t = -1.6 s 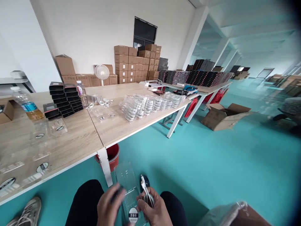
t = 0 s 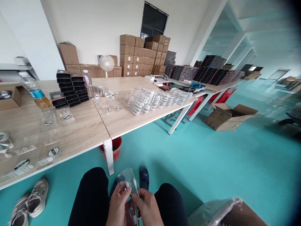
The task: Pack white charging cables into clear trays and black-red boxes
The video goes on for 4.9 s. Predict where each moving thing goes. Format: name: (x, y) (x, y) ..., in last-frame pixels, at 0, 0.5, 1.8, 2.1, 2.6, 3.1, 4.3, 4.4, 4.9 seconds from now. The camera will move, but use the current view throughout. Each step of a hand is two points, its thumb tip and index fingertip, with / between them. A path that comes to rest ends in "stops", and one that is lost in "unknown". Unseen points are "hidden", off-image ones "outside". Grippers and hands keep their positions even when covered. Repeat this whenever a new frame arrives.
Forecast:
white charging cable: (135, 202) (133, 199) (132, 206) (132, 208) (135, 210) (127, 199) (129, 213) (128, 213) (130, 205)
clear plastic tray: (130, 193) (129, 193) (130, 197) (129, 198) (131, 198) (124, 196) (128, 203) (127, 204) (130, 198)
left hand: (131, 183)/(128, 185) (130, 181)/(127, 187) (130, 181)/(130, 178) (135, 185)/(132, 183) (135, 182)/(133, 183) (123, 175)/(123, 179) (132, 185)/(131, 191) (131, 183)/(129, 188) (131, 197)/(126, 174)
right hand: (131, 192)/(135, 204) (134, 194)/(134, 201) (136, 189)/(136, 197) (138, 193)/(137, 200) (139, 194)/(136, 200) (136, 206)/(130, 193) (130, 205)/(127, 202) (128, 203)/(126, 200) (134, 207)/(131, 192)

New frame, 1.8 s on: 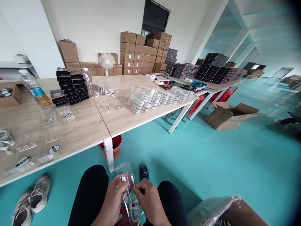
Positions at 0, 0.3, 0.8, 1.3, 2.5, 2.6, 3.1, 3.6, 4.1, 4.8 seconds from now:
white charging cable: (131, 203) (132, 205) (135, 206) (127, 196) (129, 209) (127, 210) (130, 202) (126, 212) stops
clear plastic tray: (129, 193) (129, 195) (130, 195) (124, 192) (128, 200) (127, 200) (130, 195) (126, 202) stops
left hand: (130, 178)/(130, 176) (134, 182)/(132, 180) (135, 179)/(132, 180) (123, 172)/(123, 177) (132, 182)/(131, 188) (131, 181)/(129, 186) (131, 194)/(126, 172) (128, 192)/(128, 185) (132, 186)/(127, 192) (134, 186)/(128, 192)
right hand: (135, 186)/(135, 194) (138, 190)/(137, 197) (139, 191)/(136, 197) (135, 203)/(130, 190) (130, 202)/(127, 199) (128, 200)/(126, 196) (134, 204)/(130, 189) (132, 205)/(129, 188) (134, 190)/(136, 181) (134, 188)/(137, 181)

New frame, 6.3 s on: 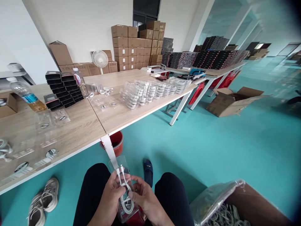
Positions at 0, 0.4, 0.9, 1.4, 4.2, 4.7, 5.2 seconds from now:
white charging cable: (125, 195) (126, 198) (124, 203) (124, 204) hidden hidden (145, 187)
clear plastic tray: (124, 188) (124, 189) (121, 194) (121, 196) hidden hidden (144, 182)
black and red retail box: (51, 99) (51, 99) (51, 99) (51, 99) (47, 94) (71, 131) (117, 197)
left hand: (128, 186)/(126, 172) (127, 188)/(127, 175) (120, 176)/(121, 175) (122, 174)/(124, 177) (48, 96)/(51, 98) unknown
right hand: (129, 191)/(128, 177) (127, 186)/(125, 181) (127, 194)/(123, 189) (127, 194)/(123, 187) unknown

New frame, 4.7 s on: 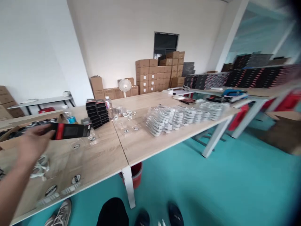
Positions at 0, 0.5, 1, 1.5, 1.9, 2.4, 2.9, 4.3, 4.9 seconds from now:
clear plastic tray: hidden outside outside outside (166, 220) hidden hidden hidden hidden
black and red retail box: (94, 156) outside outside outside outside outside outside outside outside

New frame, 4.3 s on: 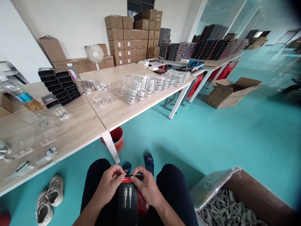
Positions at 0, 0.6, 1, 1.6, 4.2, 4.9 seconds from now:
white charging cable: (128, 197) (128, 201) (133, 183) (136, 175) hidden hidden
black and red retail box: (127, 202) (128, 201) (131, 193) (134, 187) hidden hidden
white charging cable: hidden hidden hidden hidden outside (132, 170)
left hand: (125, 175)/(125, 175) (124, 177)/(128, 179) (126, 188)/(128, 172) (131, 188)/(130, 171) outside (128, 171)/(126, 172)
right hand: (131, 177)/(133, 177) (133, 178)/(131, 179) (139, 168)/(139, 168) (140, 166)/(142, 158) unknown

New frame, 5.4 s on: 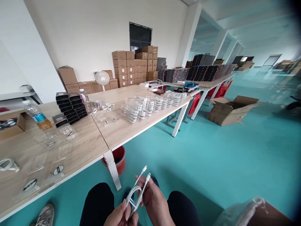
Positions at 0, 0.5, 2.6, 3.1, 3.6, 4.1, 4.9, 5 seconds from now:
white charging cable: (136, 196) (133, 193) hidden (155, 206) (148, 207) (149, 205) (130, 216) (129, 216)
clear plastic tray: (56, 166) (56, 166) (65, 165) (95, 183) (131, 204) (130, 208) (127, 209) (126, 209)
right hand: (149, 175)/(136, 180) (133, 190)/(133, 204) unknown

